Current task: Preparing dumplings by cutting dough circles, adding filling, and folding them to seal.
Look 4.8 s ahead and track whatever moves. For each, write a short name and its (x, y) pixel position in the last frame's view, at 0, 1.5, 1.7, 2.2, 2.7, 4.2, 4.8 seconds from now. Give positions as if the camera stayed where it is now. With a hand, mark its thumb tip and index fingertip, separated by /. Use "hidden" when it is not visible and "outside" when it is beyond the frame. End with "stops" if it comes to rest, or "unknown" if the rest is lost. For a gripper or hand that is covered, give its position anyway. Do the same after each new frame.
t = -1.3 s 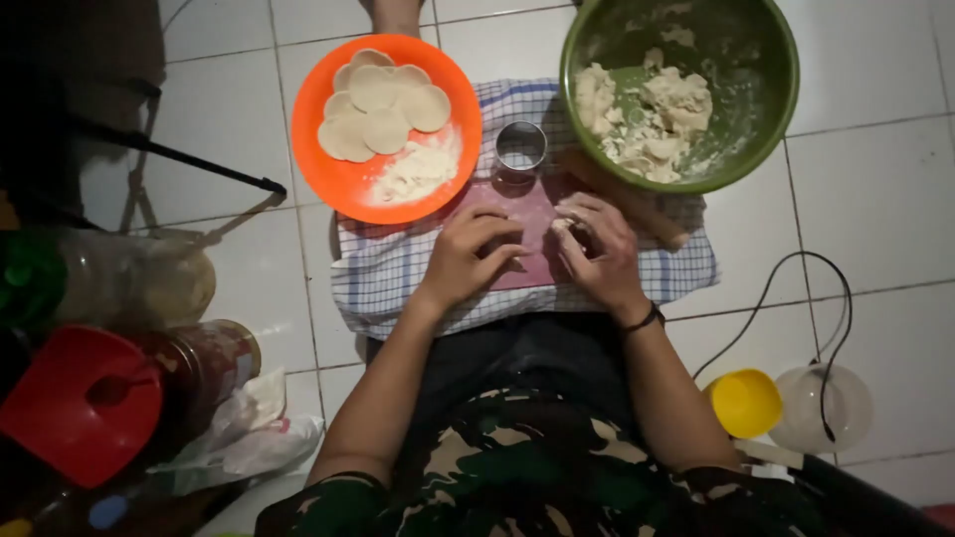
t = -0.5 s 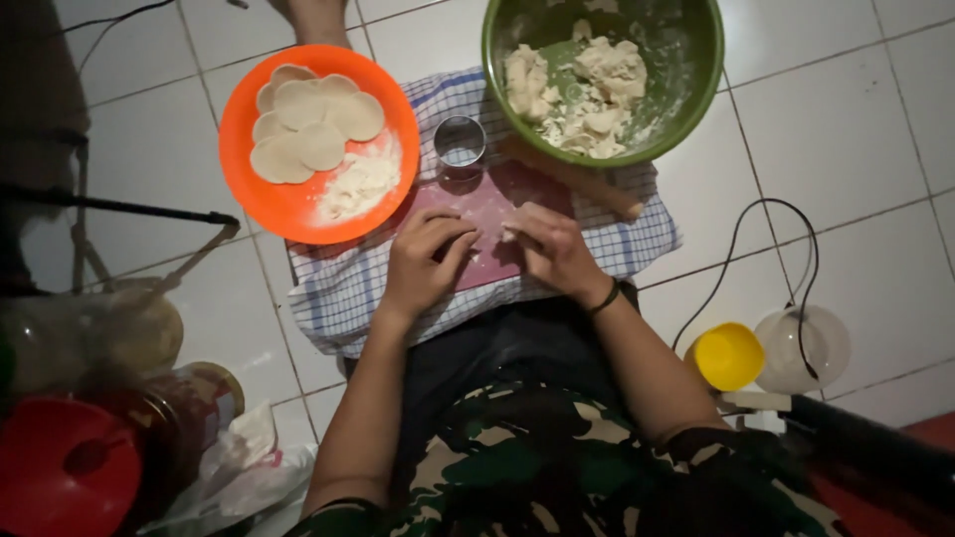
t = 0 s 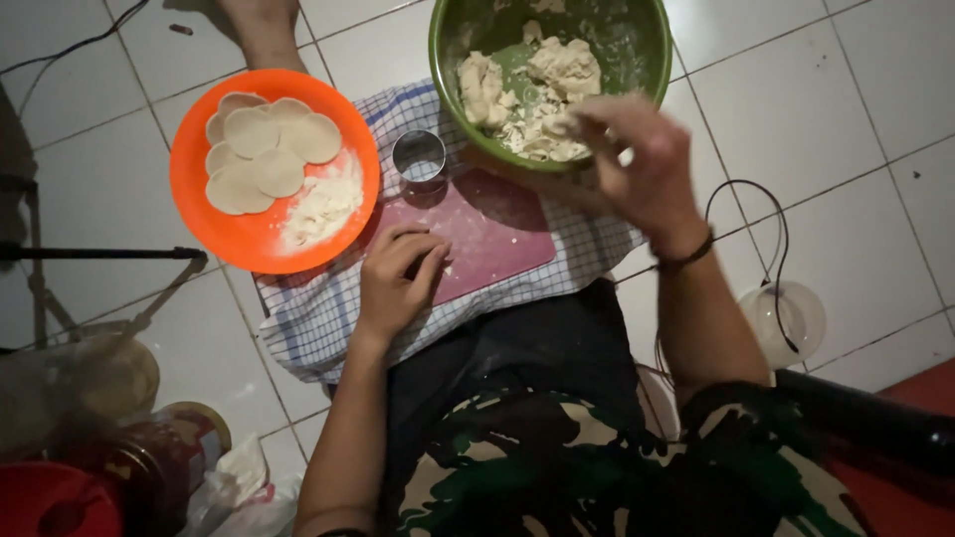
left hand: (441, 253)/(445, 246) (529, 52)/(527, 51) (518, 61)/(518, 60) (511, 89)/(515, 61) (517, 50)/(515, 52) outside (423, 156)/(420, 150)
right hand: (573, 125)/(570, 110) (554, 72)/(569, 58) (557, 59)/(567, 55) (551, 52)/(541, 49) (561, 43)/(529, 14) (536, 79)/(533, 61) (549, 93)/(528, 71)

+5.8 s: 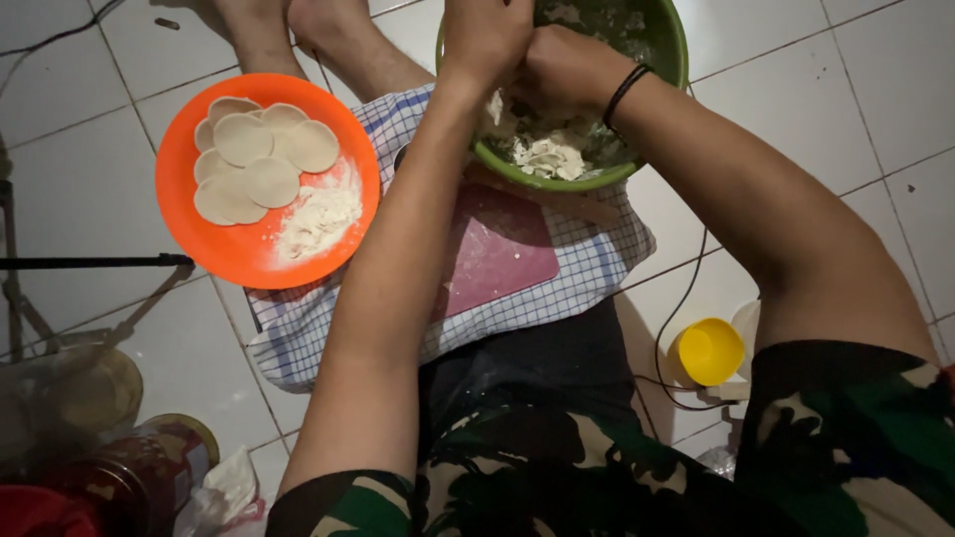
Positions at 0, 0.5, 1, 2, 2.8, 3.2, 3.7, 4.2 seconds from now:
small piece of dough: hidden (568, 39) (486, 293) (474, 307) (474, 273) (478, 276) (470, 293) (454, 269)
right hand: (512, 87)/(514, 85) (571, 59)/(550, 24) (499, 274)/(467, 260) (489, 258)/(504, 319) (470, 263)/(454, 246) (482, 265)/(484, 282) (480, 245)/(487, 301) (456, 257)/(437, 252)

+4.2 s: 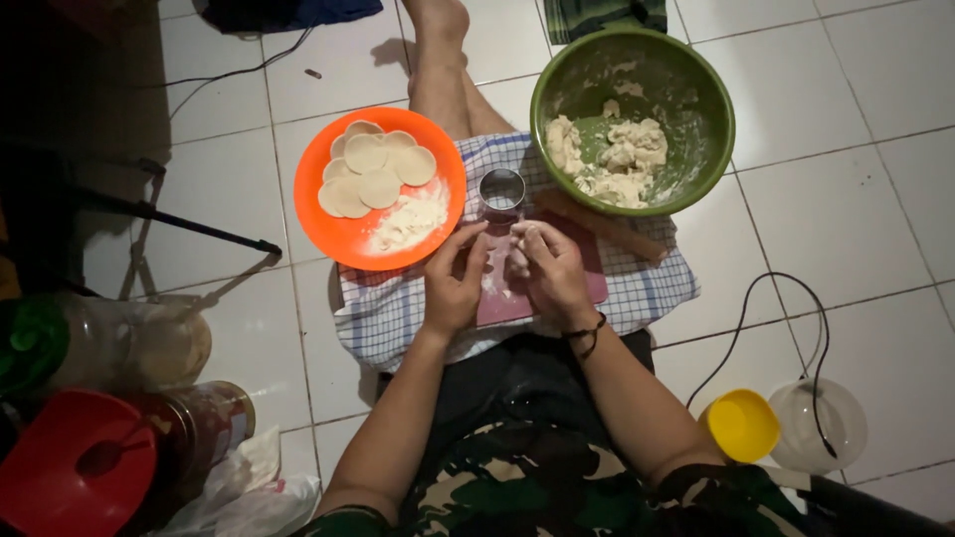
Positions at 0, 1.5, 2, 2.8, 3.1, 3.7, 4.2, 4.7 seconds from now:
small piece of dough: (525, 242) (533, 249) (516, 253) (545, 262) (536, 245) (549, 262) (528, 243) (544, 259)
left hand: (484, 242)/(487, 222) (492, 251)/(500, 233) stops
right hand: (529, 231)/(514, 227) (549, 228)/(545, 260) (525, 241)/(508, 247) (566, 224)/(559, 270) (534, 239)/(535, 211) (579, 222)/(566, 272) (531, 238)/(528, 209) (563, 224)/(560, 269)

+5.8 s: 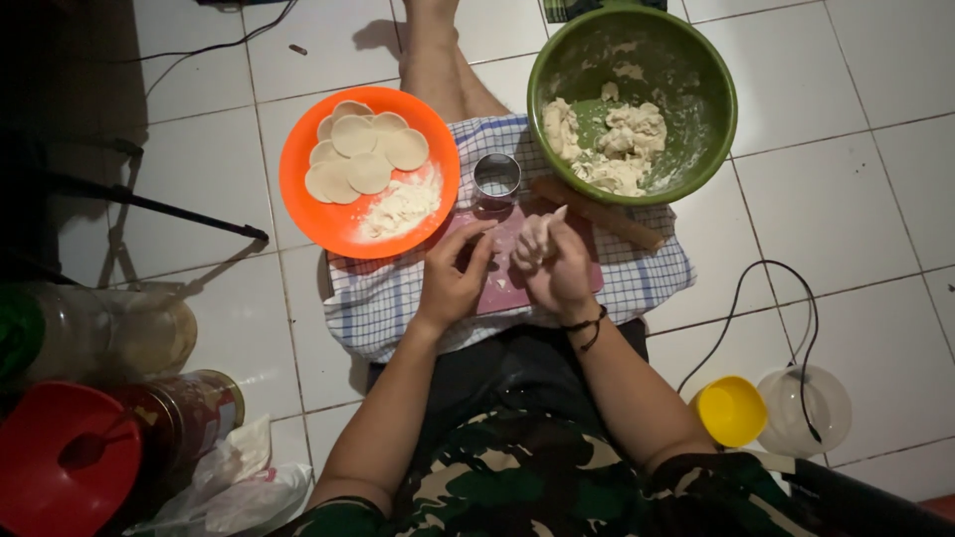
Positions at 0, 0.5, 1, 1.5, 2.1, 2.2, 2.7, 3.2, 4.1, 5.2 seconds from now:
small piece of dough: (537, 239) (536, 245) (539, 227) (546, 252) (539, 228) (542, 223) (540, 251) (528, 226) (541, 255) (496, 242)
right hand: (561, 206)/(545, 246) (552, 214)/(558, 247) (536, 220)/(527, 205) (568, 216)/(570, 265) (541, 223)/(541, 203) (553, 217)/(538, 206) (574, 219)/(553, 271) (512, 231)/(524, 198) (556, 219)/(559, 274) (491, 253)/(485, 222)

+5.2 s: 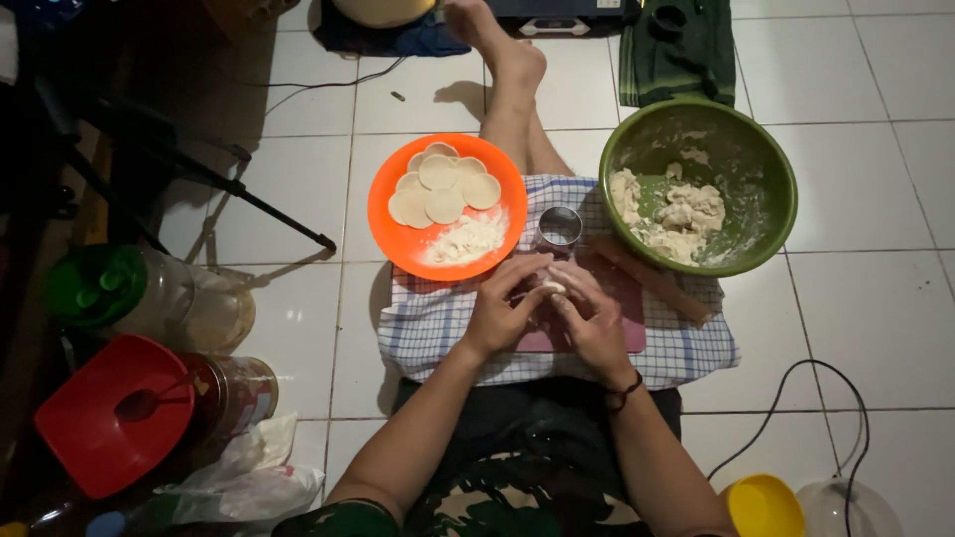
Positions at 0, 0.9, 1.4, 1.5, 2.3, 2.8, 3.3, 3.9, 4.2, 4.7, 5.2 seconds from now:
left hand: (554, 292)/(553, 261) (552, 293)/(550, 266) (550, 294)/(547, 272) (551, 295)/(547, 273) (554, 296)/(559, 287) (549, 294)/(557, 279) (547, 300)/(550, 278) (536, 284)/(552, 276) (542, 287)/(553, 272) (546, 292)/(559, 283) (530, 273)/(545, 260)
right hand: (547, 298)/(546, 268) (562, 291)/(567, 275) (550, 292)/(550, 275) (552, 290)/(550, 275) (555, 293)/(559, 281) (534, 306)/(543, 267) (529, 318)/(535, 260) (545, 293)/(567, 248) (545, 292)/(557, 260) (537, 296)/(542, 259) (539, 297)/(564, 242)

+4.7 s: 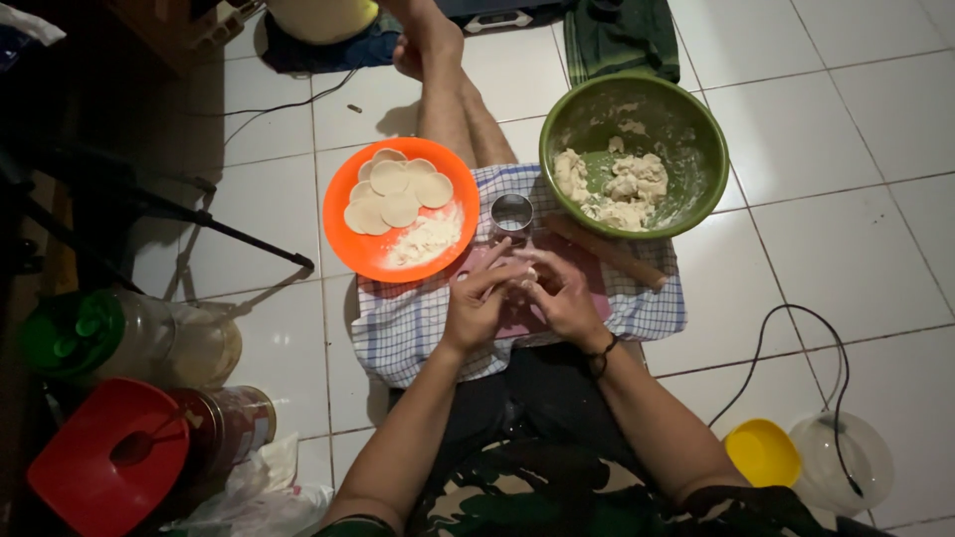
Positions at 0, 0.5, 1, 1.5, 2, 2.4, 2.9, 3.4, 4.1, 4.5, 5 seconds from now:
small piece of dough: (528, 273) (516, 268) (516, 265) (496, 255) (497, 251) (500, 254) (500, 257) (500, 256) (523, 264) (533, 266) (540, 282)
left hand: (518, 279)/(529, 268) (501, 262)/(514, 248) (514, 273)/(509, 250) (489, 252)/(486, 240) (492, 247)/(489, 233) (493, 251)/(491, 237) (496, 254)/(491, 235) (493, 253)/(488, 235) (508, 266)/(508, 250) (492, 259)/(499, 243) (494, 258)/(498, 241)
right hand: (511, 284)/(511, 248) (514, 284)/(531, 228) (519, 277)/(524, 250) (529, 274)/(532, 285) (511, 297)/(510, 284) (508, 307)/(510, 302) (542, 275)/(535, 271) (559, 233)/(556, 224) (517, 260)/(511, 247) (548, 235)/(535, 277) (556, 246)/(550, 300)

